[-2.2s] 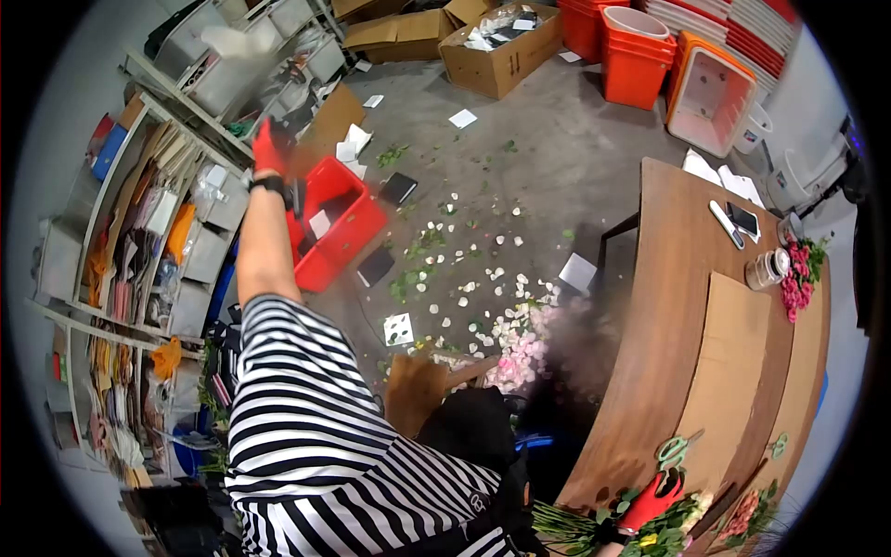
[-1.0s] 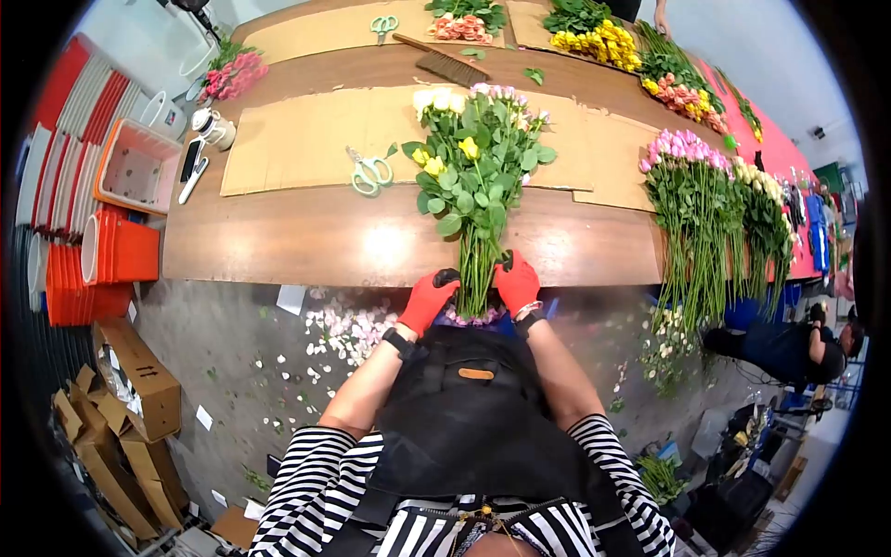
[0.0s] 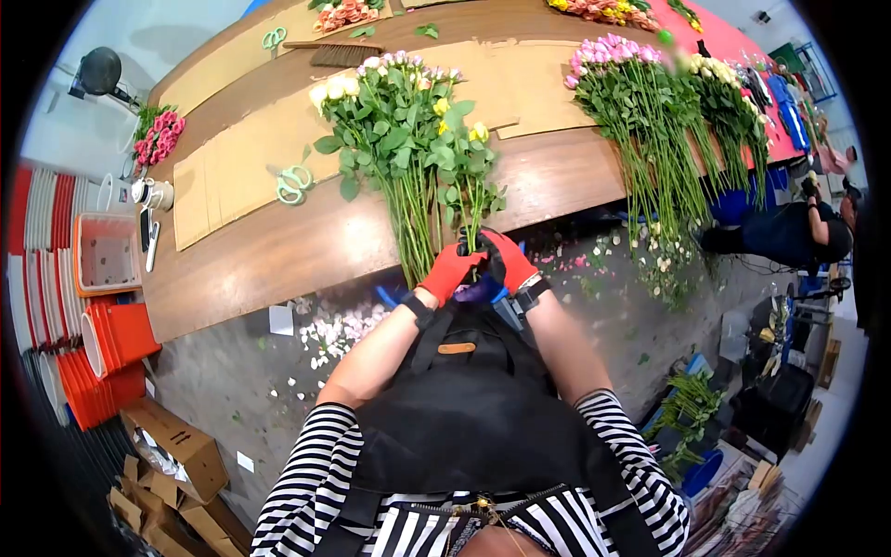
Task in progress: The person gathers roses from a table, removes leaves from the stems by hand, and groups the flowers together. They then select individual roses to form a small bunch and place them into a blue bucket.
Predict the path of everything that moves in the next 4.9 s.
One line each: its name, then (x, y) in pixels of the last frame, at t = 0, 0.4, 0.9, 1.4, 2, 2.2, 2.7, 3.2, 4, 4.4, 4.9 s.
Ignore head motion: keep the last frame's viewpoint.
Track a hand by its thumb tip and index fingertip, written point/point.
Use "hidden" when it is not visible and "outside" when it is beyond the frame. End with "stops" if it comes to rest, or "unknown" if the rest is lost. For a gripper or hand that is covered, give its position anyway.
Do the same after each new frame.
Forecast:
small bunch of yellow roses: (466, 170) (475, 161) (481, 175) (481, 135) (463, 52) (439, 23) (465, 12) (458, 28) stops
left hand: (478, 250)/(476, 257) (475, 246)/(479, 252) (482, 271)/(488, 260) (413, 195)/(411, 171) (393, 93)/(398, 82) (423, 46)/(425, 34) (429, 38)/(409, 11) (426, 134)/(407, 106) (390, 530)/(379, 534) (480, 513)/(480, 523) (464, 500)/(477, 490)
right hand: (482, 241)/(474, 234) (490, 254)/(484, 247) (483, 260)/(502, 238) (522, 265)/(540, 255) (548, 187)/(577, 173) (543, 177)/(571, 162) (542, 175)/(571, 158) (541, 178)/(568, 163) (533, 180)/(557, 166) stops

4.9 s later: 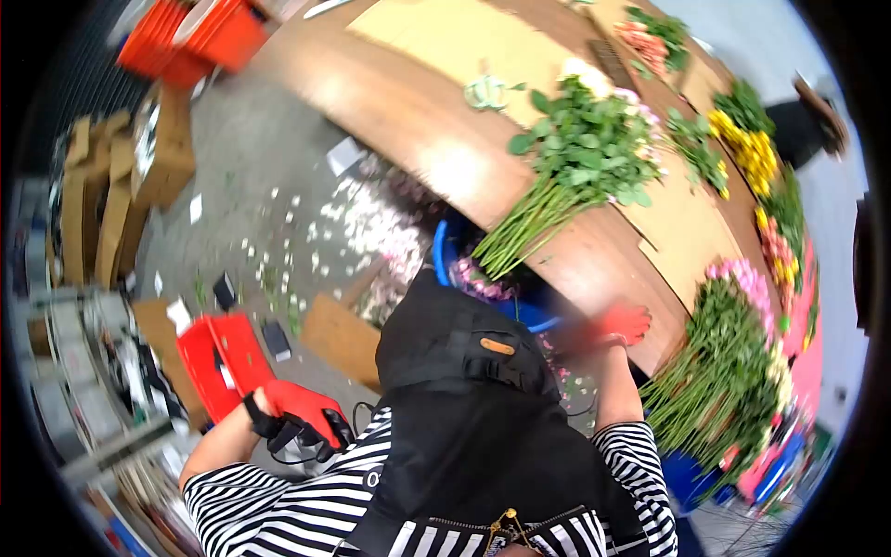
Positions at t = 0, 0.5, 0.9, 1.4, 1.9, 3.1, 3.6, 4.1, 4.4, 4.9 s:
small bunch of yellow roses: (696, 146) (696, 146) (696, 146) (696, 146) (696, 146) (713, 206) (602, 360) (534, 355) (534, 305) hidden
left hand: (337, 441)/(352, 443) (556, 169)/(556, 161) (517, 161)/(511, 134) (540, 151)/(523, 126) (537, 156)/(520, 130) (540, 154)/(522, 127) (537, 161)/(519, 131) (464, 206)/(466, 193) (495, 234)/(490, 213) (514, 257)/(511, 240)
right hand: (621, 298)/(644, 310) (627, 303)/(650, 315) (627, 306)/(649, 318) (624, 302)/(649, 315) (695, 205)/(718, 198) (718, 209)/(723, 205) (612, 401)/(613, 397) (576, 380)/(577, 379) (540, 348)/(555, 345) (531, 236)/(562, 242)

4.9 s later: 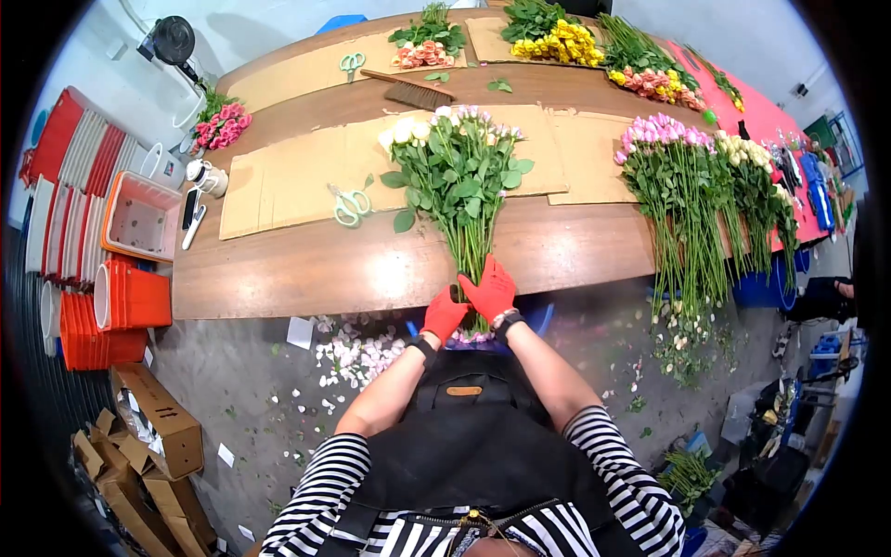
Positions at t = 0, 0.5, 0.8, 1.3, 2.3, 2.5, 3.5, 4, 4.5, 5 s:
large bunch of white and pink roses: (459, 188) (464, 195) (467, 191) (469, 196) (477, 197) (477, 197) (476, 195) (477, 199) (480, 198) (462, 191)
pair of large pink roses: hidden hidden hidden (534, 173) (557, 185) (557, 182) (572, 188) (572, 187) (567, 185) (556, 184)
single peach rose: hidden hidden hidden hidden hidden hidden (578, 196) (606, 197) stops
left hand: (470, 303)/(458, 294) (457, 314)/(458, 305) (457, 314)/(460, 304) (445, 321)/(435, 305) (483, 327)/(476, 310) (478, 329)/(470, 313) (489, 325)/(482, 311) (483, 330)/(474, 316) (479, 335)/(471, 322) (456, 336)/(451, 323)
right hand: (467, 279)/(491, 261) (511, 275)/(508, 274) (534, 274)/(530, 274) (550, 278)/(557, 269) (536, 277)/(555, 264) (551, 266)/(562, 260) (565, 283)/(578, 280) (595, 271)/(604, 273) (547, 270)/(576, 261) (555, 239)/(564, 234)

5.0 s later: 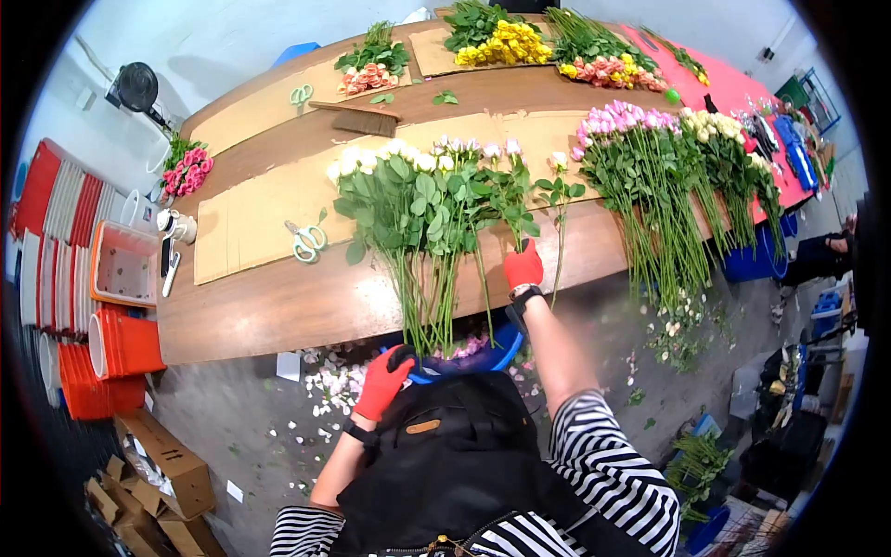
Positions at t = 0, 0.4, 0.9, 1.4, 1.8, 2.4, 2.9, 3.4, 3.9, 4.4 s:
pair of large pink roses: (508, 192) (453, 187) (418, 286) (484, 326) (494, 325) (412, 352) (396, 316) (409, 315) (401, 334) (395, 337)
single mauve rose: hidden (414, 173) (423, 250) (437, 351) (402, 348) (370, 381) (360, 349) (355, 350) hidden hidden
left hand: (411, 362)/(407, 349) (415, 302)/(420, 277) (414, 326)/(417, 301) (448, 378)/(438, 337) (436, 367)/(427, 322) (406, 378)/(393, 332) (399, 361)/(393, 339) (384, 347)/(384, 327) (411, 366)/(408, 347) (404, 360)/(407, 344)
right hand: (510, 250)/(521, 243) (522, 301)/(513, 307) (498, 362)/(493, 335) (449, 370)/(452, 306) (458, 371)/(468, 300) (462, 381)/(480, 315) (429, 367)/(427, 337) (440, 339)/(446, 295) (437, 352)/(443, 299) (460, 316)/(444, 304)

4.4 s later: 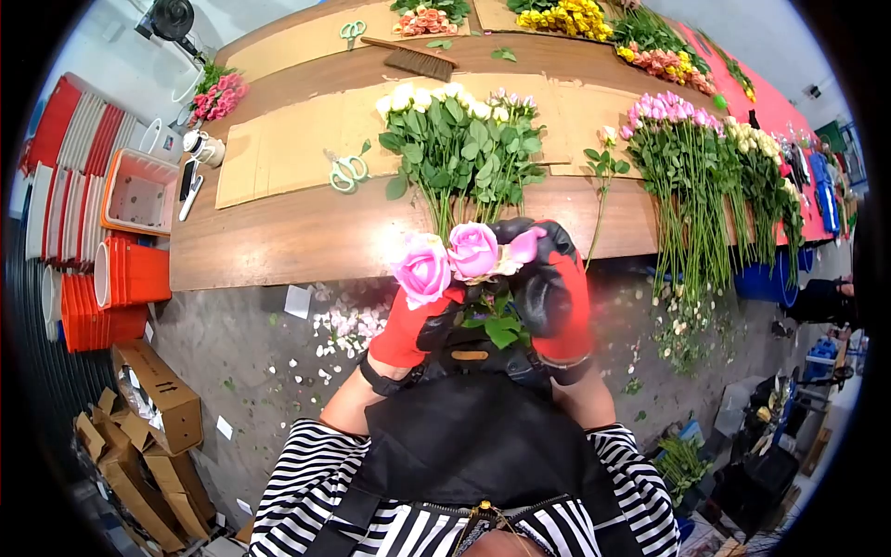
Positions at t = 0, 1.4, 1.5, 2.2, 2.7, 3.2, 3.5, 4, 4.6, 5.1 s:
pair of large pink roses: (452, 269) (328, 216) (307, 210) (441, 230) (420, 231) (326, 205) (340, 211) (681, 166) hidden hidden
single mauve rose: hidden (256, 232) (237, 232) (323, 210) (318, 217) (215, 199) (187, 196) (245, 167) (248, 202) (304, 215)
sprig of small pale rosebuds: hidden hidden hidden hidden hidden hidden hidden (539, 141) (539, 141) (519, 146)
left hand: (467, 291)/(473, 275) (297, 213)/(327, 197) (272, 213)/(294, 192) (425, 224)/(430, 207) (396, 216)/(398, 194) (292, 207)/(295, 178) (287, 187)/(302, 156) (303, 190)/(339, 151) (309, 230)/(320, 182) (349, 232)/(366, 206)
right hand: (541, 249)/(527, 236) (468, 320)/(475, 260) (480, 315)/(479, 267) (530, 362)/(523, 247) (516, 319)/(505, 284) (549, 353)/(565, 282) (521, 336)/(518, 279) (692, 252)/(700, 235) (595, 211)/(603, 198) (492, 218)/(512, 211)

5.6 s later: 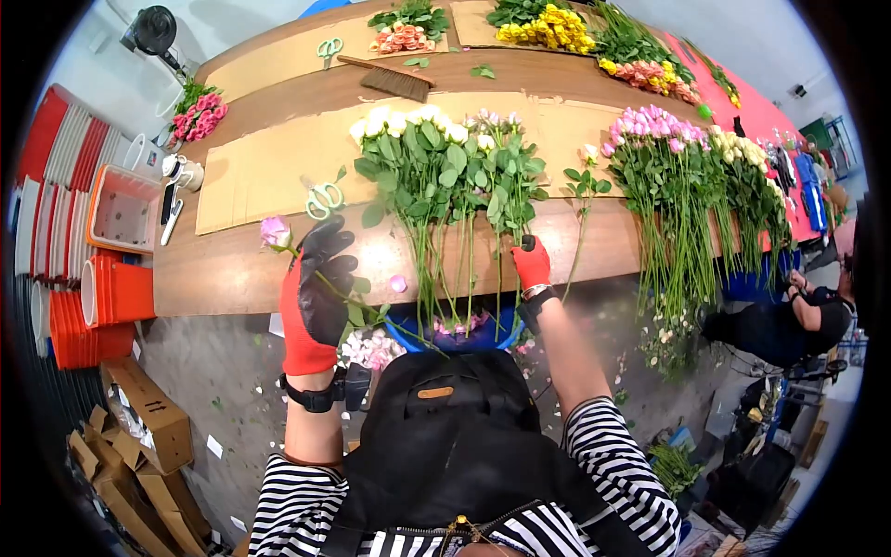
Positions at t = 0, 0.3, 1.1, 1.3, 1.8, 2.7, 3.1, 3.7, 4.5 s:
single mauve rose: (277, 233) (317, 241) (313, 271) (307, 273) (291, 286) (327, 261) (364, 300) (375, 319) (399, 318)
pair of mauve roses: hidden hidden hidden hidden (504, 174) (386, 229) (432, 284) (425, 309) (446, 320)
left hand: (308, 258)/(330, 226) (347, 257)/(367, 236) (334, 277)/(357, 259) (335, 283)/(354, 262) (320, 296)/(344, 273) (382, 289)/(372, 257) (417, 340)/(410, 306) (425, 350)/(420, 332) (442, 352)/(445, 340)
right hand: (516, 242)/(525, 238) (494, 256)/(507, 241) (516, 236)/(522, 224) (457, 235)/(467, 219) (510, 226)/(530, 212) (483, 348)/(490, 326) (482, 361)/(483, 335) (495, 359)/(500, 320) (470, 324)/(477, 295)

